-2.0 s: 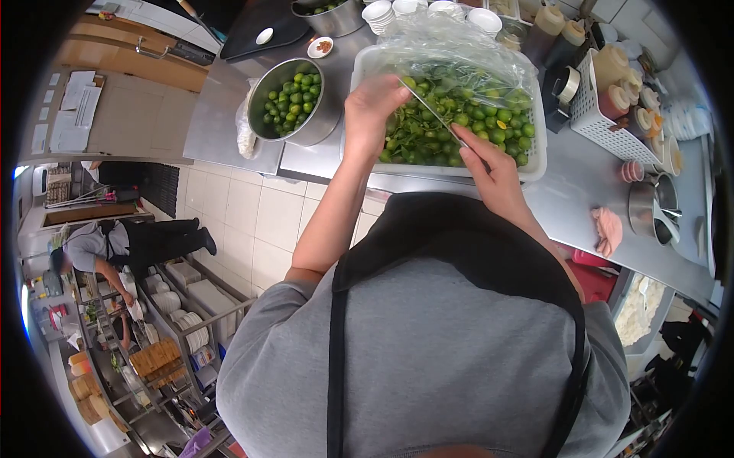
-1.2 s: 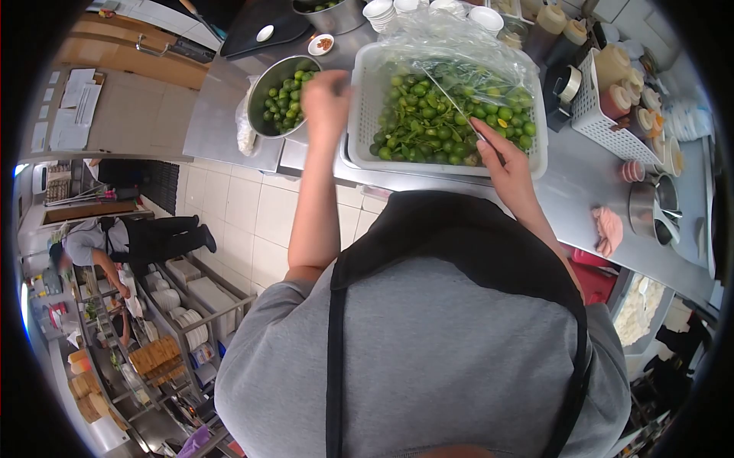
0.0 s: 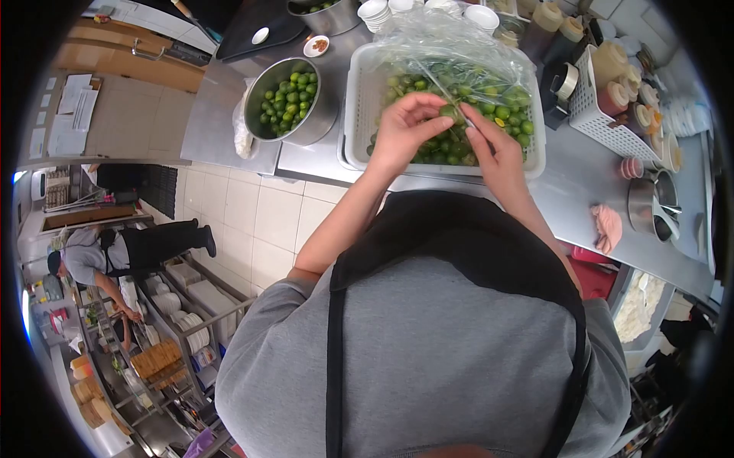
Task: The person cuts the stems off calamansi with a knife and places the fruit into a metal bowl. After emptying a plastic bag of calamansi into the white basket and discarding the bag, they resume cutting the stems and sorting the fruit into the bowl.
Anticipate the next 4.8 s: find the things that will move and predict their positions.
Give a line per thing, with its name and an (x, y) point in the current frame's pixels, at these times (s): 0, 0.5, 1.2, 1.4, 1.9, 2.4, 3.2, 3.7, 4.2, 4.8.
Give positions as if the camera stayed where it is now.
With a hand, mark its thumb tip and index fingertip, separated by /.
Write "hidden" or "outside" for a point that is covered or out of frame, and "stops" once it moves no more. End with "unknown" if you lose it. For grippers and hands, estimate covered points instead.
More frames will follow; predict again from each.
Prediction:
steel knife: (454, 104) (443, 115) (456, 110) (456, 111) (448, 109) (439, 121) (459, 113) (465, 111) (443, 115) (444, 118)
small green calamansi: (448, 112) (379, 94) (303, 84) hidden hidden hidden hidden hidden hidden hidden
small green calamansi: hidden hidden hidden hidden (403, 90) (358, 84) (296, 80) hidden hidden hidden
left hand: (444, 118)/(444, 101) (408, 89)/(403, 76) (316, 77)/(305, 69) (401, 93)/(400, 86) (399, 95)/(402, 78) (400, 93)/(394, 79) (314, 71)/(302, 64) (425, 100)/(415, 89) (398, 95)/(397, 78) (416, 102)/(411, 88)
right hand: (471, 129)/(466, 105) (464, 138)/(459, 114) (475, 139)/(470, 118) (475, 137)/(470, 115) (473, 139)/(469, 115) (462, 150)/(455, 125) (481, 142)/(478, 122) (485, 141)/(482, 118) (468, 143)/(463, 121) (468, 145)/(463, 120)

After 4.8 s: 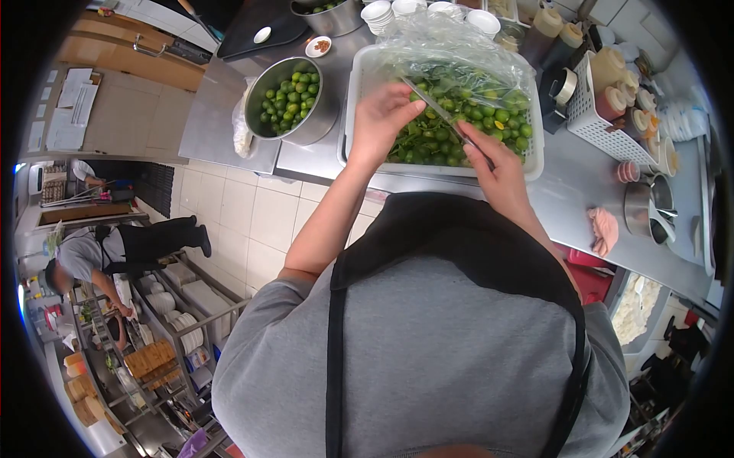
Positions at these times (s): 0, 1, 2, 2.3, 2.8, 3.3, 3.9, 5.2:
steel knife: (446, 119) (438, 116) (485, 103) (468, 101) (448, 112) (446, 113) (456, 107) (474, 105)
small green calamansi: hidden hidden (461, 113) (430, 102) (424, 101) (425, 106) (448, 122) hidden
left hand: (419, 103)/(414, 89) (407, 98)/(412, 89) (460, 118)/(455, 105) (430, 112)/(434, 91) (425, 104)/(422, 90) (422, 106)/(421, 93) (452, 127)/(446, 108) (449, 103)/(445, 91)
right hand: (469, 145)/(465, 121) (459, 138)/(454, 115) (496, 132)/(496, 109) (482, 129)/(479, 100) (469, 142)/(462, 121) (466, 137)/(457, 120) (474, 132)/(469, 109) (489, 134)/(486, 113)

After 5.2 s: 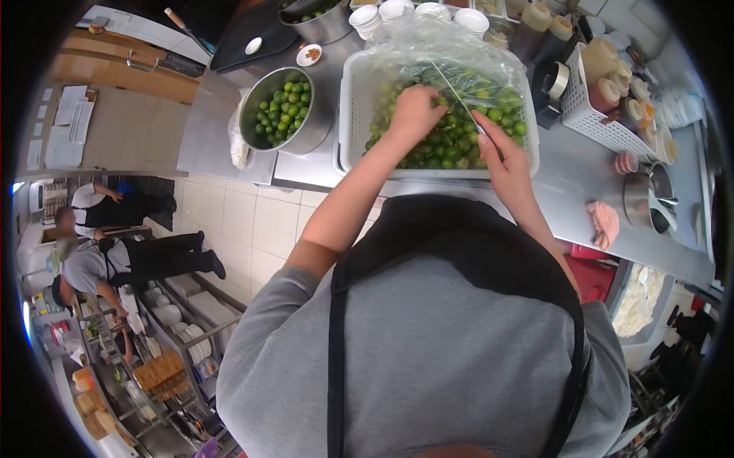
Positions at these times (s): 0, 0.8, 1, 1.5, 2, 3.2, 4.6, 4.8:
steel knife: (464, 106) (434, 118) (436, 117) (436, 119) (433, 118) (481, 108) (450, 98) (440, 116)
small green calamansi: (439, 102) (393, 108) (395, 109) (380, 106) (394, 111) hidden hidden hidden
small green calamansi: hidden hidden hidden hidden hidden (436, 103) (449, 122) (399, 86)
left hand: (441, 106)/(436, 94) (411, 104)/(409, 92) (414, 107)/(411, 93) (400, 99)/(396, 84) (417, 111)/(412, 99) (431, 109)/(439, 96) (444, 127)/(440, 109) (396, 89)/(392, 74)
right hand: (481, 135)/(477, 114) (460, 147)/(454, 120) (459, 145)/(454, 118) (462, 149)/(456, 122) (455, 142)/(450, 117) (494, 137)/(491, 116) (466, 127)/(460, 102) (463, 143)/(456, 117)

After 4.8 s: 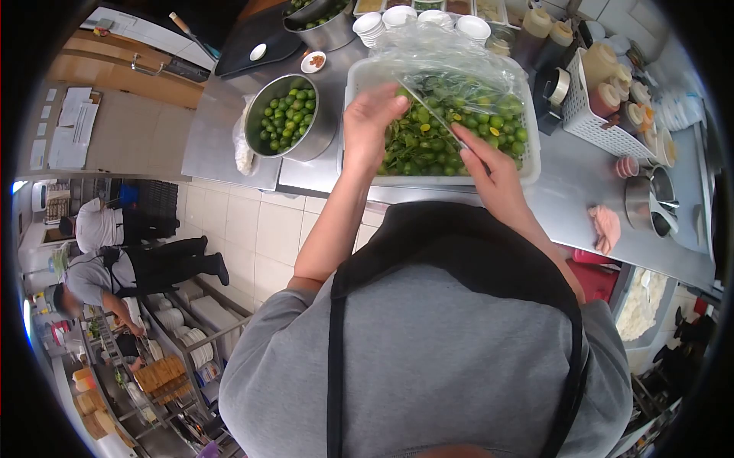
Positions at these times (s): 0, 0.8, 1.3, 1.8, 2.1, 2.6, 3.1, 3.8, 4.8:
steel knife: (443, 124) (450, 125) (527, 116) (516, 97) (508, 105) (509, 76) outside (522, 42) (502, 21)
clear plastic bag: (446, 64) (446, 64) (446, 64) (458, 61) (447, 71) (437, 69) (428, 50) (444, 104) (463, 113)
small green calamansi: (403, 94) (317, 83) hidden hidden hidden hidden hidden hidden hidden
left hand: (400, 97)/(396, 82) (316, 85)/(309, 78) (466, 123)/(470, 101) (435, 86)/(429, 85) (428, 101)/(421, 103) (384, 59)/(381, 62) (355, 11)/(356, 7) (329, 74)/(329, 72) (481, 78)/(473, 42)
right hand: (466, 151)/(459, 125) (470, 150)/(463, 126) (526, 131)/(531, 109) (517, 120)/(522, 96) (501, 115)/(505, 100) (501, 87)/(505, 91) (537, 25)/(538, 32) (520, 71)/(521, 75) (492, 59)/(485, 46)

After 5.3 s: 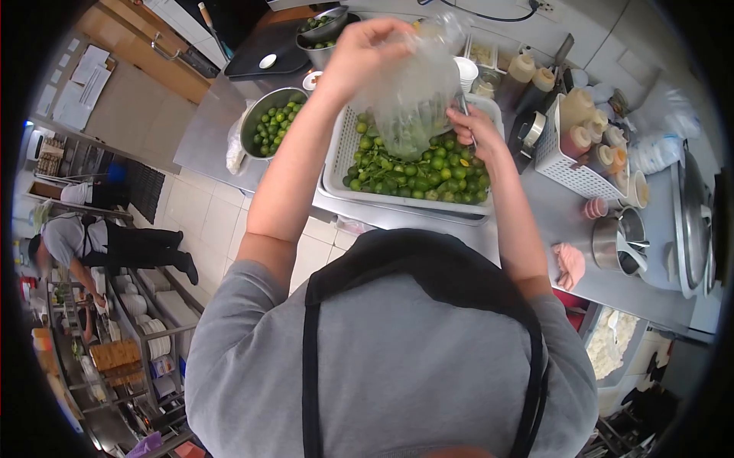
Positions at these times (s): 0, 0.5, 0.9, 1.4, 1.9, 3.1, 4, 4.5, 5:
steel knife: (466, 108) (462, 63) (442, 110) (478, 74) (489, 96) (527, 81) (441, 76) (462, 61) (481, 48)
clear plastic bag: (411, 92) (387, 108) (371, 108) (400, 129) (412, 133) (413, 107) (398, 117) (403, 134) (390, 124)
left hand: (406, 46)/(412, 35) (343, 67)/(342, 66) (306, 77)/(309, 72) (320, 103)/(323, 86) (395, 89)/(396, 81) (389, 146)/(384, 137) (383, 154)/(399, 119) (357, 94)/(352, 79) (303, 67)/(302, 61)
right hand: (447, 111)/(447, 106) (455, 98)/(456, 101) (443, 132)/(447, 133) (473, 110)/(473, 110) (481, 129)/(483, 132) (509, 104)/(508, 107) (447, 111)/(446, 114) (437, 105)/(444, 100) (466, 74)/(466, 75)

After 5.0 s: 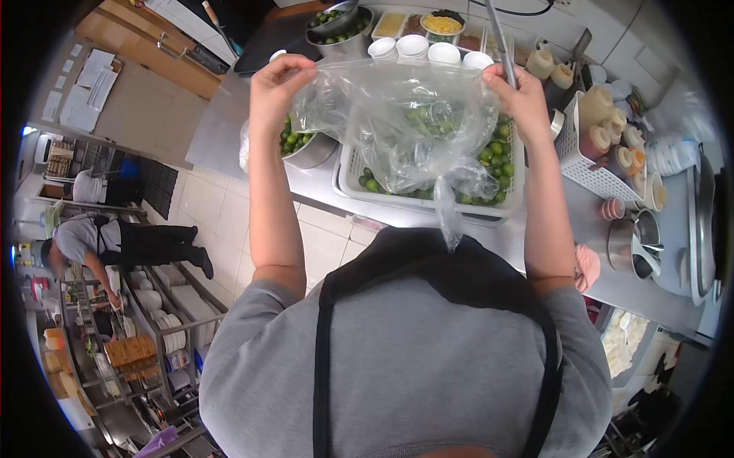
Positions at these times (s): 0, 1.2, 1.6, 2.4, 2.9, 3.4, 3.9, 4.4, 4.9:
steel knife: (501, 46) (513, 86) (448, 92) (531, 25) (493, 75) (485, 109) (525, 49) (466, 59) (511, 68)
clear plastic bag: (407, 126) (386, 74) (349, 66) (384, 63) (378, 84) (380, 111) (385, 95) (412, 127) (422, 113)
left hand: (314, 67)/(312, 62) (382, 34)/outside (305, 21)/outside (284, 76)/(290, 62) (303, 76)/(309, 62) (297, 62)/(319, 72) (307, 44)/(308, 36) (442, 89)/(451, 77) (369, 104)/(359, 77)
right hand: (486, 73)/(485, 74) (495, 108)/(494, 94) (444, 113)/(446, 107) (521, 36)/(523, 35) (482, 95)/(486, 92) (487, 120)/(485, 108) (521, 75)/(515, 65) (459, 93)/(462, 81) (492, 92)/(493, 93)

